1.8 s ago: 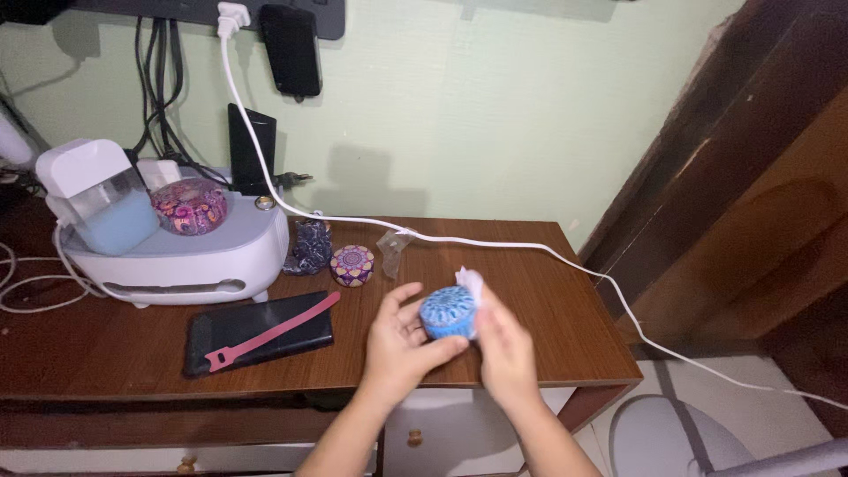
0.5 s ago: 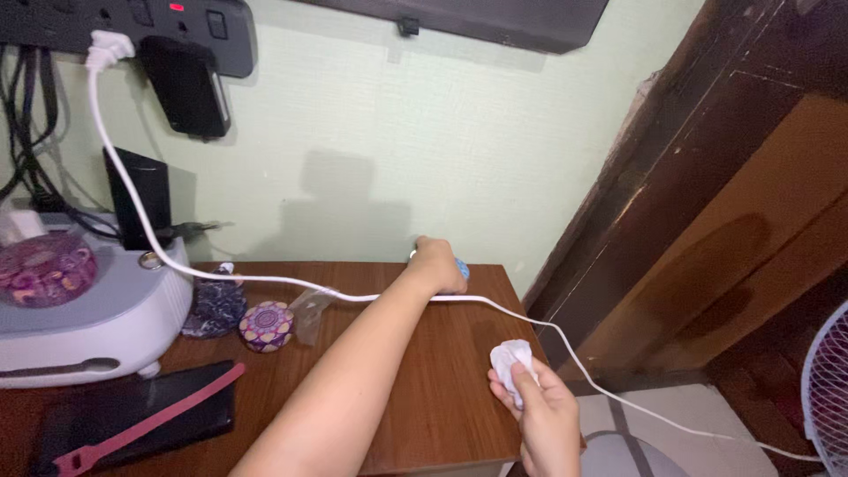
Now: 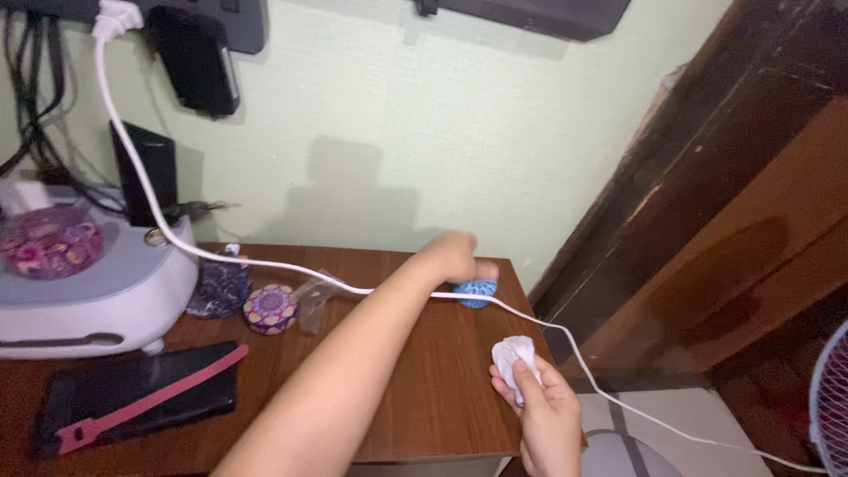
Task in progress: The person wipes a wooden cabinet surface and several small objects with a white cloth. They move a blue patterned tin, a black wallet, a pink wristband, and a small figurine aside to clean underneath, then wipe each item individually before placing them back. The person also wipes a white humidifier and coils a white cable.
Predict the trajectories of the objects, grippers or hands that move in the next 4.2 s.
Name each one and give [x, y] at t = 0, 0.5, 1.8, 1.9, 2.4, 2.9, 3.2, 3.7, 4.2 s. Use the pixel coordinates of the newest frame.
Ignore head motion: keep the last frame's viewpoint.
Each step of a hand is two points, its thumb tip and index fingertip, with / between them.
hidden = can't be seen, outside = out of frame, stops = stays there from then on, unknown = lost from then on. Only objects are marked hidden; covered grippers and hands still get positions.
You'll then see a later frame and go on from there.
small purple floral round tin: [270, 309] [288, 301] [375, 372] [387, 357] [356, 341] hidden hidden hidden [366, 363]
white wiping cloth: [514, 362] [455, 363] [361, 348] [387, 317] [373, 321] [310, 343] [321, 356] [306, 352] [353, 324]
left hand: [497, 276]/[472, 249] [300, 339]/[276, 301] [394, 402]/[363, 326] [396, 404]/[348, 324] [331, 348]/[346, 327] [317, 332]/[343, 334] [302, 326]/[350, 317] [334, 351]/[332, 314] [364, 399]/[361, 364]
right hand: [520, 366]/[511, 352] [471, 362]/[453, 348] [385, 365]/[368, 338] [411, 332]/[389, 316] [398, 346]/[375, 315] [318, 352]/[315, 335] [325, 382]/[317, 360] [324, 369]/[312, 347] [375, 297]/[347, 331]

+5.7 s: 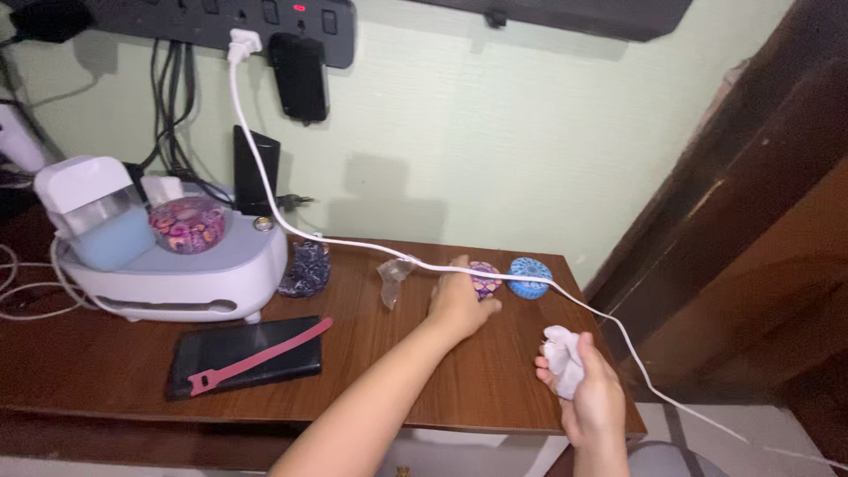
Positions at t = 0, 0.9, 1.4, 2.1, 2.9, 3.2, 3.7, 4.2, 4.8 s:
dark rock figurine with yellow flower: [306, 268] [349, 276] [369, 280] [426, 358] [425, 354] stops
white wiping cloth: [562, 359] [517, 371] [523, 376] [487, 329] [452, 332] [450, 315] [449, 337] [455, 359] [445, 371]
left hand: [498, 305]/[466, 258] [312, 258]/[313, 255] [362, 280]/[361, 256] [466, 311]/[419, 316] [426, 327]/[436, 304] stops
right hand: [587, 338]/[556, 337] [546, 348]/[512, 345] [552, 354]/[515, 349] [488, 325]/[487, 310] [459, 344]/[455, 331] [462, 330]/[454, 317] [454, 356]/[449, 340] [462, 378]/[451, 359] [460, 392]/[437, 370]

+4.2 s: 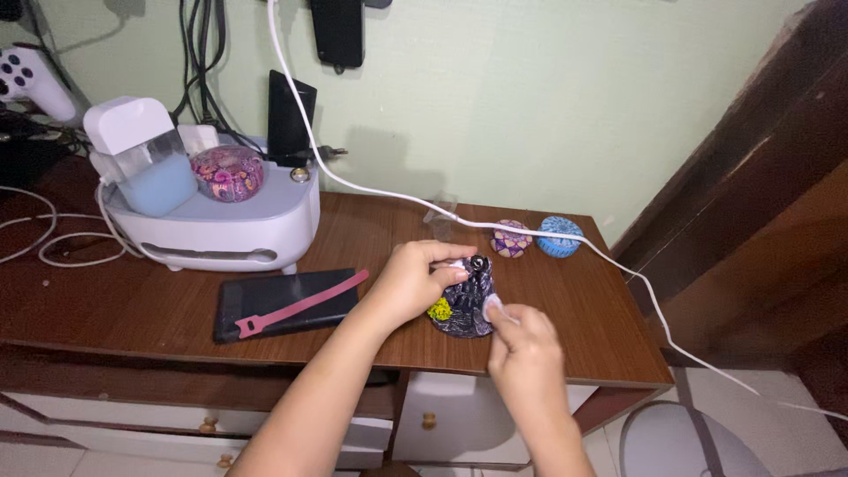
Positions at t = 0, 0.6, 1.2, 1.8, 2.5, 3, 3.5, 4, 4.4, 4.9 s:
white wiping cloth: [493, 307] [483, 319] [501, 321] [462, 336] [490, 283] [507, 297] [512, 321] [490, 313] [477, 309] [494, 302]
left hand: [465, 275]/[472, 251] [464, 275]/[471, 252] [464, 274]/[470, 253] [464, 276]/[472, 255] [465, 255]/[475, 241] [471, 269]/[483, 256] [460, 253]/[437, 268] [430, 267]/[442, 268] [460, 312]/[444, 276] [460, 312]/[444, 278]
right hand: [499, 325]/[489, 307] [497, 338]/[475, 317] [510, 351]/[492, 319] [472, 360]/[450, 327] [500, 285]/[496, 269] [519, 304]/[509, 281] [524, 326]/[520, 306] [498, 316]/[496, 295] [484, 322]/[479, 297] [505, 307]/[503, 291]

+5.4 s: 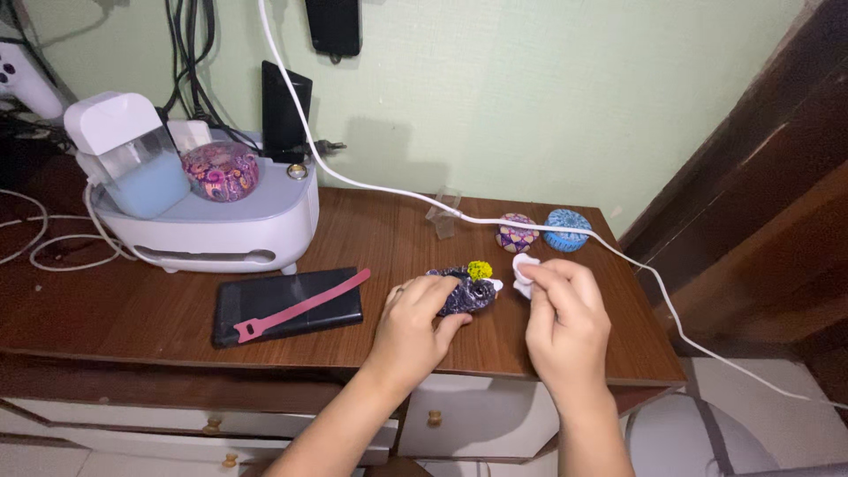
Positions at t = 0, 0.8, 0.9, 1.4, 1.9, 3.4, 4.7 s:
dark rock figurine with yellow flower: [468, 291] [456, 286] [453, 285] [457, 295] [472, 295] [473, 202] [466, 203]
white wiping cloth: [523, 273] [470, 296] [474, 283] [507, 296] [556, 303] [566, 307] [419, 253]
left hand: [467, 317]/[455, 281] [456, 310]/[445, 272] [459, 313]/[445, 276] [452, 319]/[426, 244] [481, 333]/[455, 262] [474, 206]/[464, 179] [311, 347]/[292, 270]
right hand: [540, 283]/[529, 267] [467, 313]/[467, 293] [474, 304]/[474, 284] [513, 311]/[513, 293] [556, 308]/[559, 293] [568, 311]/[568, 304] [427, 264]/[413, 253]

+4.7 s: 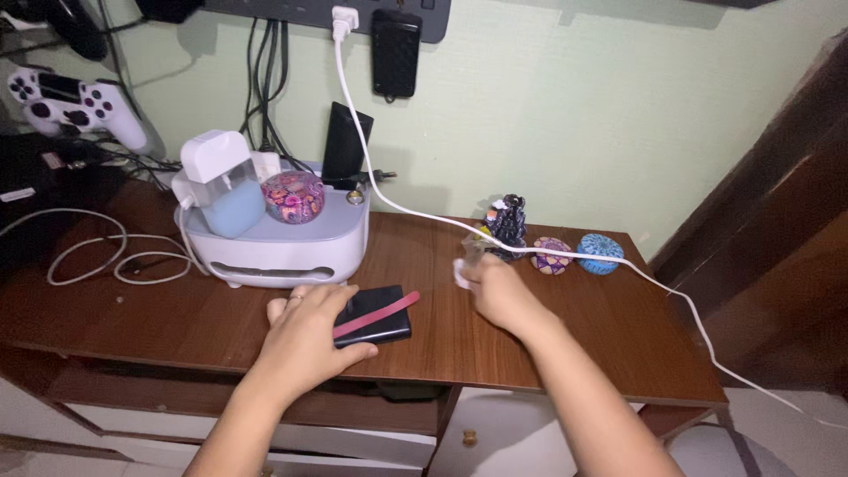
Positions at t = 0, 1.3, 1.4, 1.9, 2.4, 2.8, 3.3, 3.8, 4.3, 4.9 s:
white wiping cloth: [462, 273] [384, 221] [371, 217] [360, 342] [640, 339] [651, 388] [663, 365] [663, 352] [584, 315] [600, 319]
black rectangular wallet: [355, 317] [317, 335] [302, 339] [261, 342] [417, 323] [546, 329] [571, 339] [565, 336] [551, 334] [552, 331]
pink strap wristband: [371, 317] [333, 341] [317, 344] [275, 343] [429, 326] [560, 334] [582, 346] [558, 296] [549, 299] [549, 299]
left hand: [371, 356]/[353, 285] [312, 378]/[299, 318] [296, 382]/[280, 320] [258, 385]/[233, 327] [410, 362]/[394, 302] [539, 364]/[523, 310] [561, 378]/[543, 313] [537, 300]/[524, 300] [518, 370]/[499, 290] [518, 375]/[500, 286]
right hand: [470, 283]/[457, 273] [394, 221]/[388, 217] [383, 225]/[366, 222] [379, 344]/[351, 342] [653, 357]/[636, 341] [659, 415]/[658, 395] [680, 367]/[670, 351] [677, 374]/[667, 347] [599, 330]/[586, 315] [617, 334]/[601, 317]

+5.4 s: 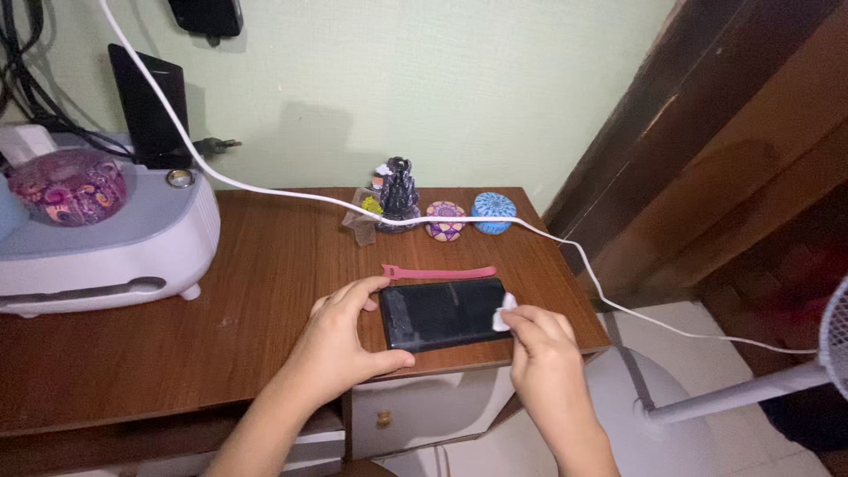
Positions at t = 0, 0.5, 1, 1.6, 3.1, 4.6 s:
white wiping cloth: [505, 313] [518, 297] [453, 246] [507, 262] [536, 292] outside
black rectangular wallet: [445, 313] [461, 300] [489, 275] [465, 276] [494, 326] [494, 326]
left hand: [408, 367]/[387, 277] [419, 327]/[414, 286] [435, 257]/[429, 266] [415, 255]/[414, 282] [409, 297]/[401, 292] outside
right hand: [516, 334]/[501, 314] [528, 313]/[522, 296] [457, 285]/[453, 264] [515, 282]/[505, 267] [540, 310]/[542, 291] outside

